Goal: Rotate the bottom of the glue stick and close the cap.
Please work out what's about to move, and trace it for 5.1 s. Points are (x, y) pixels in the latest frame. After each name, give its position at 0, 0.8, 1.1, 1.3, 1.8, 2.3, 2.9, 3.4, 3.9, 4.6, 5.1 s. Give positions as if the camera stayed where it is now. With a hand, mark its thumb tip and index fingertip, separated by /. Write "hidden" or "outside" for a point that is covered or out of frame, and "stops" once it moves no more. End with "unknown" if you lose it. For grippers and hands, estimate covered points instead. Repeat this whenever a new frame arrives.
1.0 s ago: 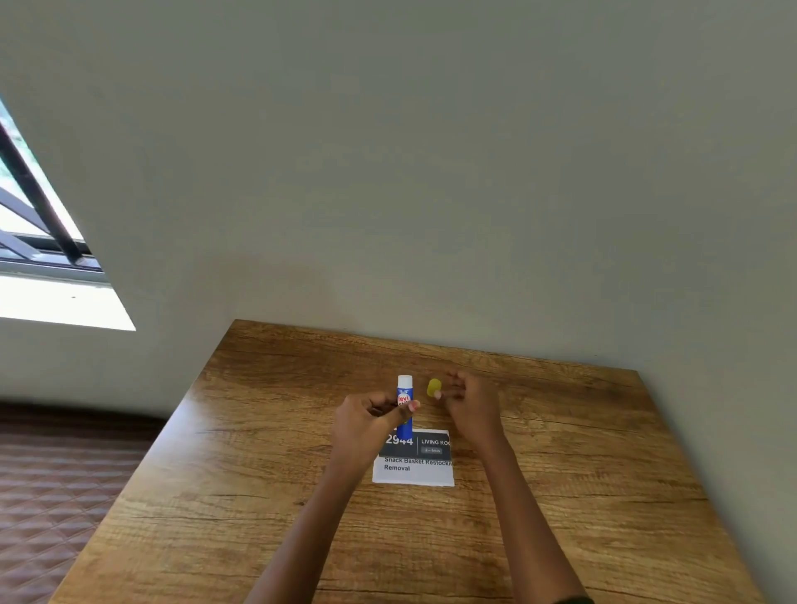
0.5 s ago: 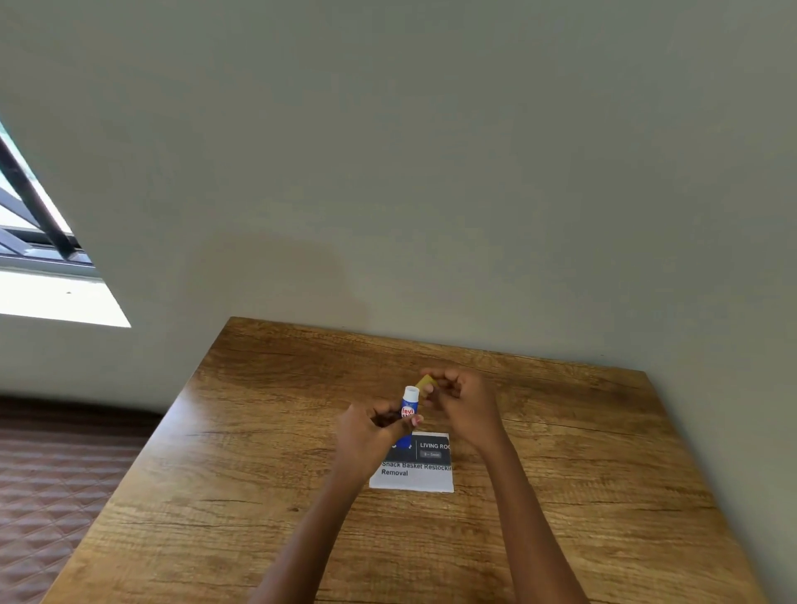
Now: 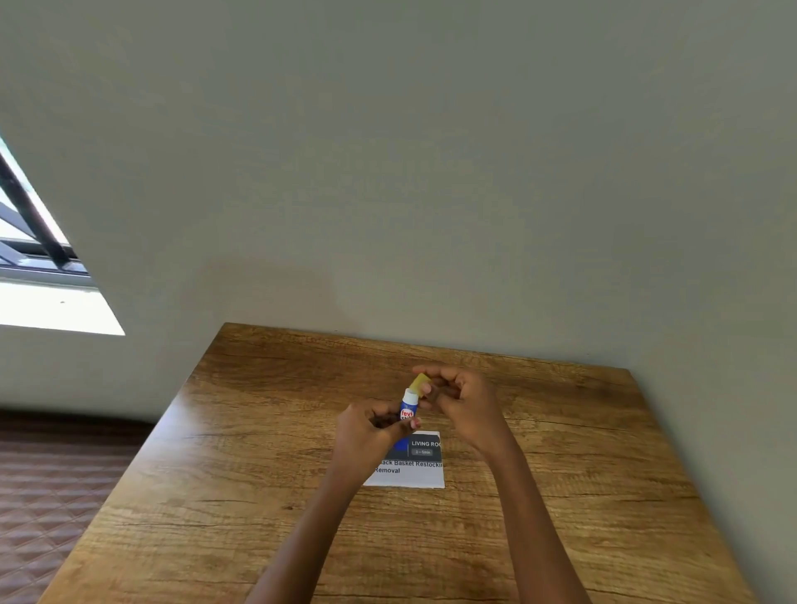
blue glue stick: (406, 420) (412, 428) (414, 428) (416, 431) (419, 438) (414, 426) (422, 417) (505, 422) (518, 430) (500, 420) (494, 422)
yellow glue stick cap: (420, 384) (422, 397) (423, 397) (425, 402) (429, 409) (425, 395) (428, 388) (518, 401) (527, 407) (512, 404) (501, 405)
black and white printed paper card: (403, 460) (403, 460) (403, 460) (403, 460) (403, 460) (403, 460) (403, 460) (403, 460) (403, 460) (421, 428) (423, 427)
left hand: (420, 422)/(419, 412) (430, 427)/(423, 424) (430, 426)/(423, 429) (430, 429)/(425, 441) (431, 434)/(426, 450) (431, 425)/(421, 434) (435, 417)/(434, 412) (433, 417)/(424, 396) (415, 444)/(409, 407) (416, 426)/(418, 396) (418, 424)/(420, 398)
right hand: (422, 385)/(415, 371) (414, 410)/(412, 396) (424, 410)/(417, 400) (424, 429)/(416, 405) (426, 428)/(424, 416) (427, 409)/(417, 393) (421, 405)/(422, 393) (512, 412)/(510, 410) (521, 419)/(523, 415) (498, 427)/(501, 406) (488, 429)/(493, 408)

